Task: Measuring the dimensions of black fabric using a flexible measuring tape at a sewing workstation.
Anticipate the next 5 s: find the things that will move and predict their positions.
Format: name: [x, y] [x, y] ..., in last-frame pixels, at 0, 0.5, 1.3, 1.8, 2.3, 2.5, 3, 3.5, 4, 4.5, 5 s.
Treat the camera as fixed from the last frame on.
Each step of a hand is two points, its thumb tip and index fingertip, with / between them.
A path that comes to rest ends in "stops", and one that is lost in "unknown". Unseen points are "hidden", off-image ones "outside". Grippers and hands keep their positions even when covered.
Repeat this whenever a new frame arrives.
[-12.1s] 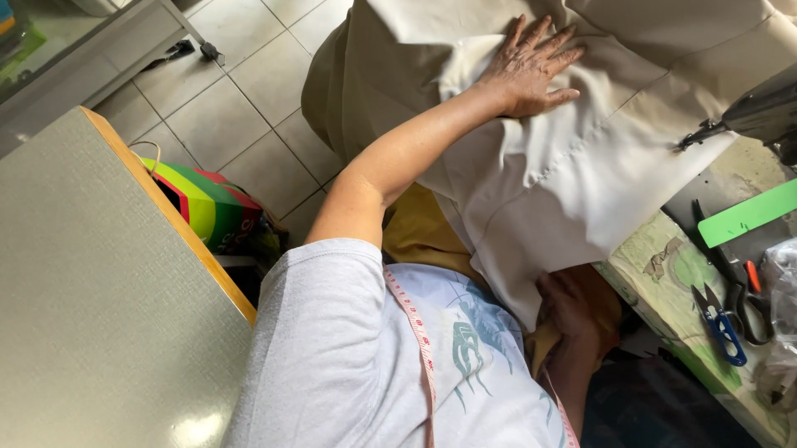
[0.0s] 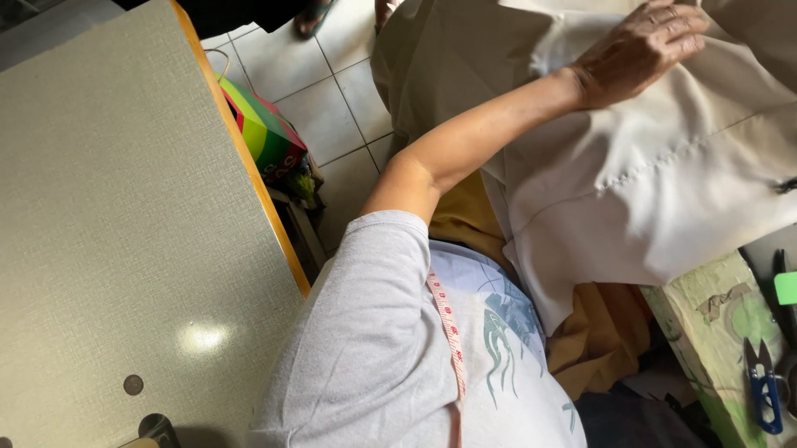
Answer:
beige fabric: [610, 143] [545, 109] stops
pink measuring tape: [450, 330] [691, 300] [568, 247] [589, 242] [540, 201] [546, 200] [516, 188] [504, 178] [466, 187] [421, 194] [427, 177]
black fabric garment: [243, 12] [243, 12] [243, 12] [243, 12] [243, 12] [243, 12] [243, 12] [125, 175] [129, 160] [113, 158] [36, 198]
left hand: [686, 50]/[707, 39] [693, 342]/[742, 332] [546, 111]/[546, 117] [504, 89]/[485, 80] [192, 36]/[190, 48] [181, 50]/[172, 54] [236, 130]/[213, 90] [325, 174]/[316, 110] [279, 162]/[299, 152] [359, 93]/[354, 30] [196, 37]/[200, 70]

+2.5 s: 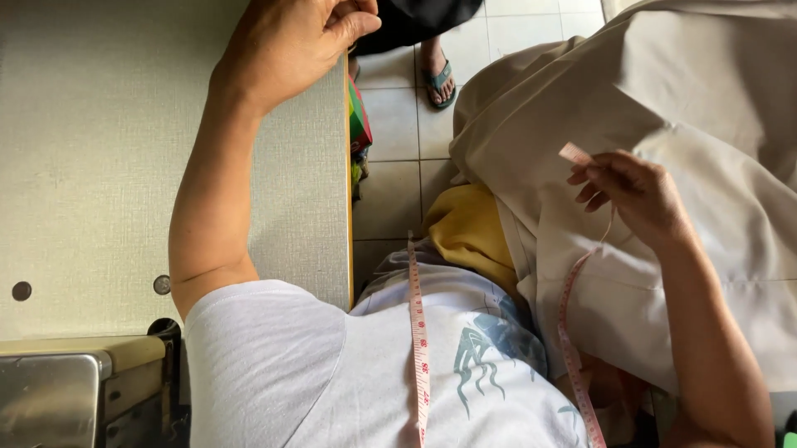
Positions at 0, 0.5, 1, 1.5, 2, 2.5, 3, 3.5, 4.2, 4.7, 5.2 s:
pink measuring tape: [575, 270] [553, 249] [545, 236] [504, 230] [467, 220] [477, 207] [475, 202] [487, 211] [498, 219] [489, 219] [494, 235]
black fabric garment: [411, 19] [411, 19] [249, 99] [257, 89] [269, 81] [204, 87] [149, 115] [147, 123] [145, 116] [170, 105] [193, 109]
left hand: [371, 23]/[364, 24] [364, 101]/[361, 62] [399, 168]/[417, 111] [363, 141]/[385, 140] [466, 112]/[494, 62] [384, 18]/[371, 44] [323, 34]/[339, 31] [388, 68]/[399, 49] [407, 89]/[423, 73] [416, 114]/[427, 93] [444, 199]/[460, 193]
right hand: [590, 170]/[578, 168] [538, 159]/[533, 157] [534, 124]/[528, 124] [514, 84]/[506, 82] [487, 98]/[483, 96] [459, 97]/[461, 97] [436, 98]/[433, 93] [458, 110]/[462, 105] [423, 108]/[423, 118] [438, 106]/[436, 120] [470, 94]/[465, 93]

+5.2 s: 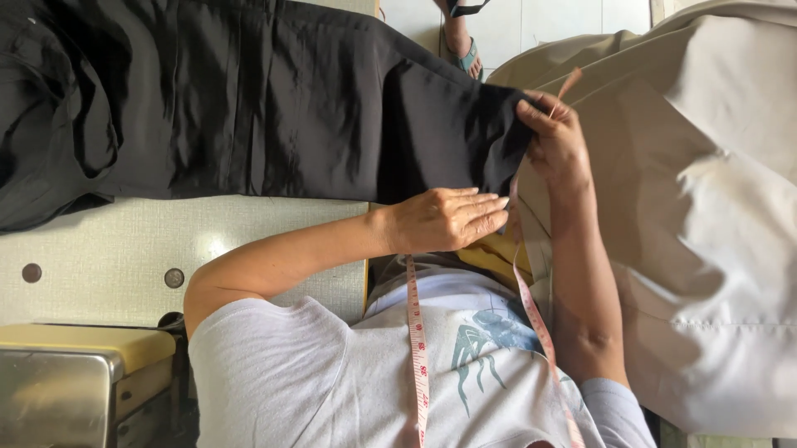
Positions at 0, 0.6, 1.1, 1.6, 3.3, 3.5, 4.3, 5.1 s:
pink measuring tape: [518, 243] [545, 205] [545, 198] [546, 197] [585, 242] [586, 222] [545, 189] [540, 113]
black fabric garment: [224, 106] [226, 93] [232, 94] [242, 93] [218, 80] [223, 80] [251, 78] [217, 85]
left hand: [483, 218]/[503, 215] [496, 31]/[486, 27] [502, 62]/[502, 38] [519, 68]/[520, 66] unknown
right hand: [522, 103]/[515, 100] [510, 112]/[528, 110] [515, 96]/[540, 73] [526, 91]/[553, 94] [553, 126]/[572, 126] [612, 86]/[622, 82] [519, 47]/[521, 66] [536, 148]/[535, 138]

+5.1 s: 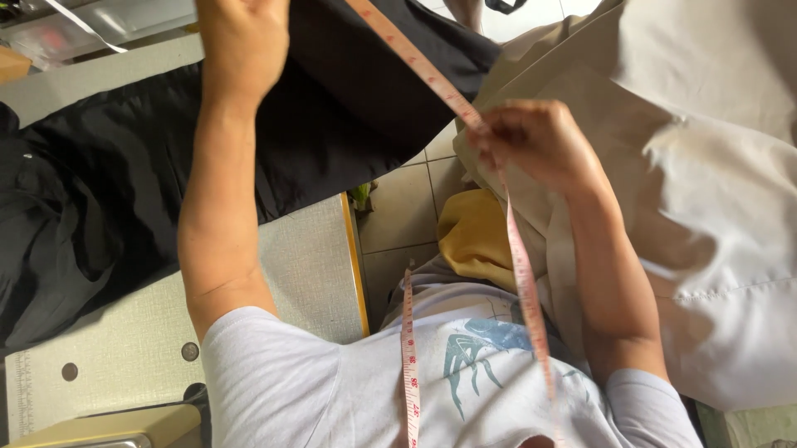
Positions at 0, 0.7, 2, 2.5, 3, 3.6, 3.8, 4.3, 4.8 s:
pink measuring tape: [471, 118] [724, 222] [496, 125] [474, 130] [451, 136] [473, 119] [467, 123] [454, 113] [454, 106]
black fabric garment: [168, 168] [148, 163] [177, 156] [167, 164] [187, 165] [180, 170] [181, 171] [175, 170] [173, 170]
left hand: outside/[308, 14] [296, 28]/[263, 63] outside unknown
right hand: [479, 151]/[476, 141] [763, 35]/[742, 15] [535, 106]/[524, 84] [459, 143]/[471, 141] [432, 91]/[444, 75] [481, 129]/[480, 95] [473, 135]/[469, 111] [458, 124]/[453, 85] [459, 113]/[467, 93]

